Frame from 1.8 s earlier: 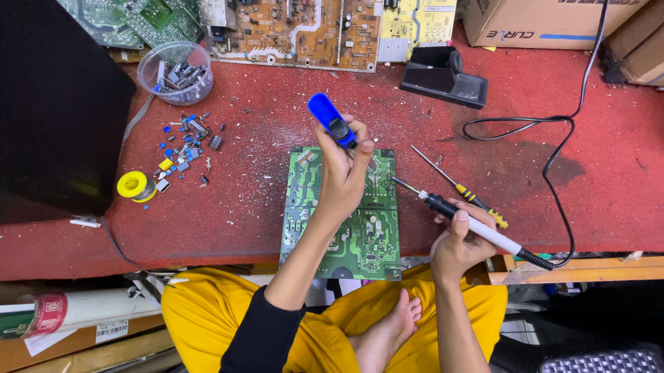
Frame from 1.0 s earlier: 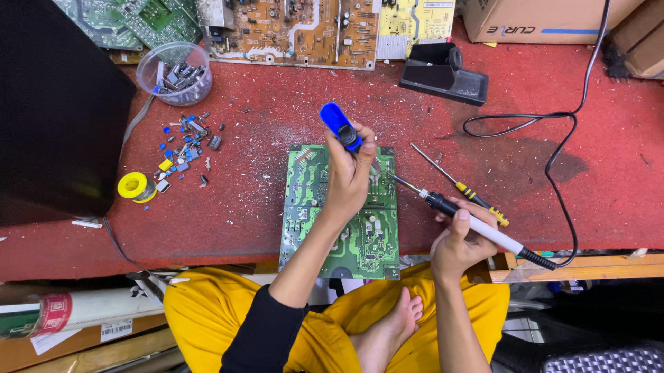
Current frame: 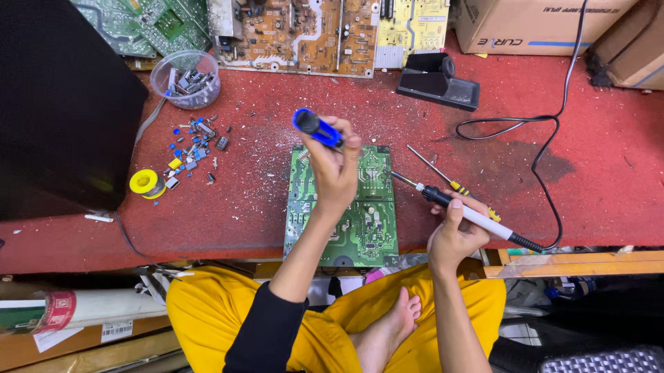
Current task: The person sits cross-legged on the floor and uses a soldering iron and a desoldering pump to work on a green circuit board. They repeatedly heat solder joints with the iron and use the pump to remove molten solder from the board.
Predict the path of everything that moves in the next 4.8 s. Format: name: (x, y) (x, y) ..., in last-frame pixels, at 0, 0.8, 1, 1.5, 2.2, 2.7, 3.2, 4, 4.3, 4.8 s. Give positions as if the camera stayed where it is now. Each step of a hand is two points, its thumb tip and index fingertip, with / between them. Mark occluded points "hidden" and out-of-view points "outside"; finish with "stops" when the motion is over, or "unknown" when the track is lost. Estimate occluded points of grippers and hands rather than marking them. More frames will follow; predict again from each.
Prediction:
blue desoldering pump: (330, 138) (299, 146) (298, 147) (296, 144) (280, 151) (274, 157) (278, 161) (320, 143) stops
white and black soldering iron: (464, 210) (446, 202) stops
left hand: (352, 135)/(337, 120) (306, 140)/(303, 132) (307, 139)/(304, 133) (301, 138)/(302, 128) (233, 137)/(278, 137) (210, 141)/(272, 168) (255, 153)/(261, 148) (328, 137)/(327, 133) stops
right hand: (458, 198)/(456, 196) (434, 191)/(434, 190) stops

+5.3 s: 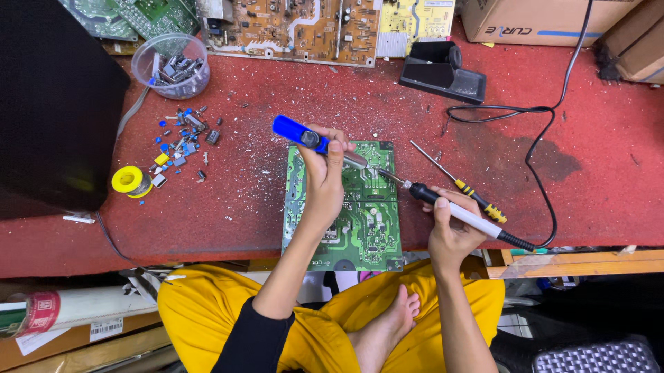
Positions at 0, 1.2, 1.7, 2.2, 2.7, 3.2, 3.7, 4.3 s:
blue desoldering pump: (324, 145) (322, 121) (312, 151) (330, 138) (333, 138) (341, 137) (351, 134) (346, 126)
white and black soldering iron: (452, 208) (467, 211) (461, 209) (459, 206) (455, 207) (455, 207) (465, 212) (469, 213)
left hand: (334, 141)/(332, 133) (338, 120)/(345, 118) (299, 129)/(316, 125) (336, 131)/(327, 115) (341, 132)/(343, 123) (353, 134)/(351, 126) (366, 132)/(363, 125) (365, 123)/(367, 122)
right hand: (441, 196)/(440, 195) (459, 198)/(458, 196) (450, 197)/(449, 194) (447, 194)/(445, 193) (441, 195)/(440, 193) (443, 195)/(441, 194) (455, 199)/(453, 196) (460, 198)/(457, 196)

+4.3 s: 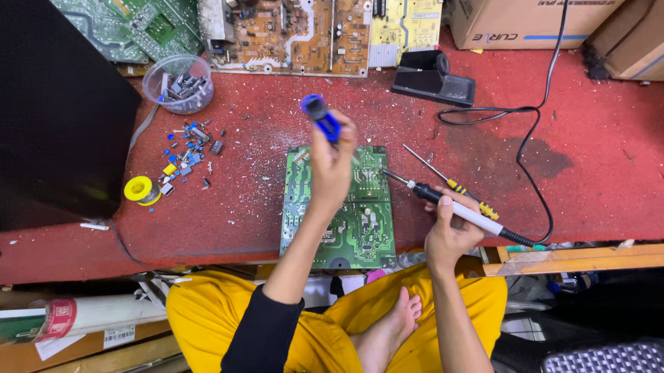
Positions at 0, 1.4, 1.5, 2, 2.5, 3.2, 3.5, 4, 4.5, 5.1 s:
blue desoldering pump: (331, 130) (304, 145) (308, 148) stops
white and black soldering iron: (455, 208) (445, 206) (445, 205) (446, 208) (439, 212) stops
left hand: (347, 127)/(351, 126) (299, 137)/(310, 132) (304, 142)/(316, 135) (307, 143)/(320, 141) (305, 144)/(319, 143) stops
right hand: (446, 195)/(444, 193) (432, 194)/(431, 193) (433, 194)/(432, 193) (437, 195)/(435, 195) (429, 199)/(428, 199) stops

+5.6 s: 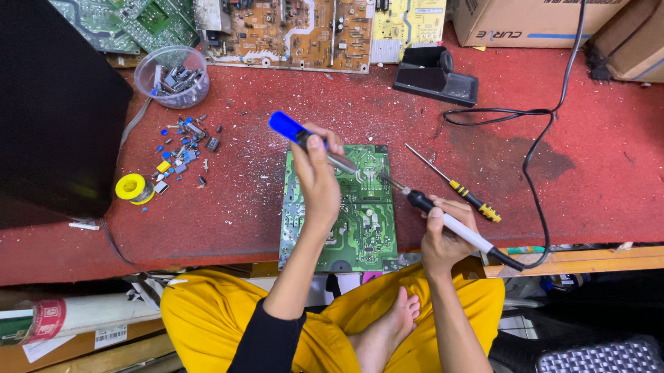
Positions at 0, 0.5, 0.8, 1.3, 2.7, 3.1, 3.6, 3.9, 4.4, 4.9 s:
blue desoldering pump: (315, 145) (357, 133) (359, 131) (364, 128) (289, 170) (283, 168) (278, 177) stops
white and black soldering iron: (448, 220) (466, 218) (468, 218) (466, 218) (440, 206) stops
left hand: (312, 138)/(327, 132) (372, 129)/(368, 120) (372, 129)/(370, 120) (381, 129)/(376, 124) (286, 165)/(282, 151) (280, 161)/(266, 163) (282, 175)/(289, 162) (287, 172)/(294, 163) stops
right hand: (437, 206)/(438, 205) (462, 206)/(458, 205) (460, 206)/(457, 204) (458, 204)/(457, 204) (428, 197)/(428, 195) stops

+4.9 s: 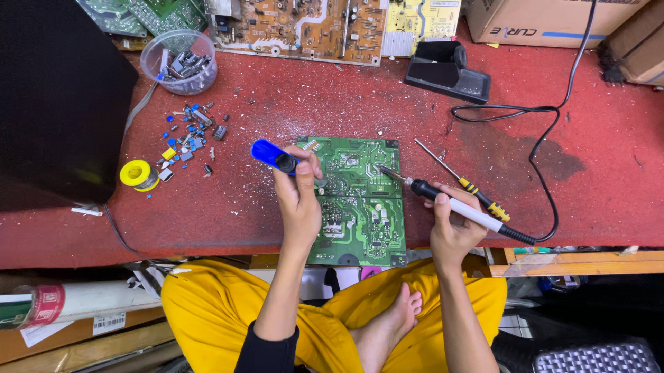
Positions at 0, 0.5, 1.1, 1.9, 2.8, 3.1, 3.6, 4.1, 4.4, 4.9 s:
blue desoldering pump: (293, 167) (293, 166) (293, 166) (290, 166) (314, 137) (349, 117) (364, 120) (297, 148) (275, 178) (276, 180)
white and black soldering iron: (454, 205) (454, 207) (439, 217) (443, 217) (445, 214) (463, 213) (468, 214) (461, 209) (451, 208) (448, 208)
left hand: (301, 163)/(308, 157) (302, 163)/(309, 157) (302, 163)/(309, 157) (299, 163)/(306, 157) (314, 133)/(334, 135) (362, 112)/(361, 106) (379, 120)/(378, 115) (312, 143)/(316, 132) (282, 171)/(284, 163) (283, 173)/(286, 168)
right hand: (441, 192)/(441, 190) (442, 195)/(443, 193) (425, 203)/(429, 202) (429, 203)/(432, 202) (433, 200)/(434, 201) (455, 201)/(452, 199) (459, 200)/(457, 199) (450, 197)/(448, 196) (436, 195)/(437, 193) (438, 195)/(437, 194)

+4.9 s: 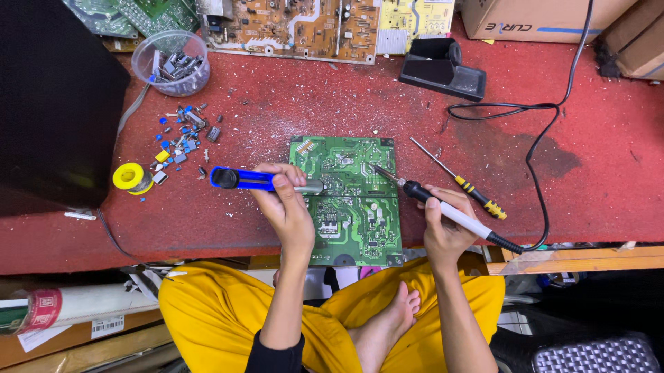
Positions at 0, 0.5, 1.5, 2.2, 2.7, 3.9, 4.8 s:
blue desoldering pump: (269, 182) (269, 182) (270, 182) (268, 182) (269, 183) (271, 181) (286, 169)
left hand: (276, 175)/(279, 170) (277, 174)/(279, 169) (276, 175)/(281, 169) (275, 175)/(278, 170) (277, 176)/(280, 171) (227, 209)/(284, 184) (262, 151)/(283, 149)

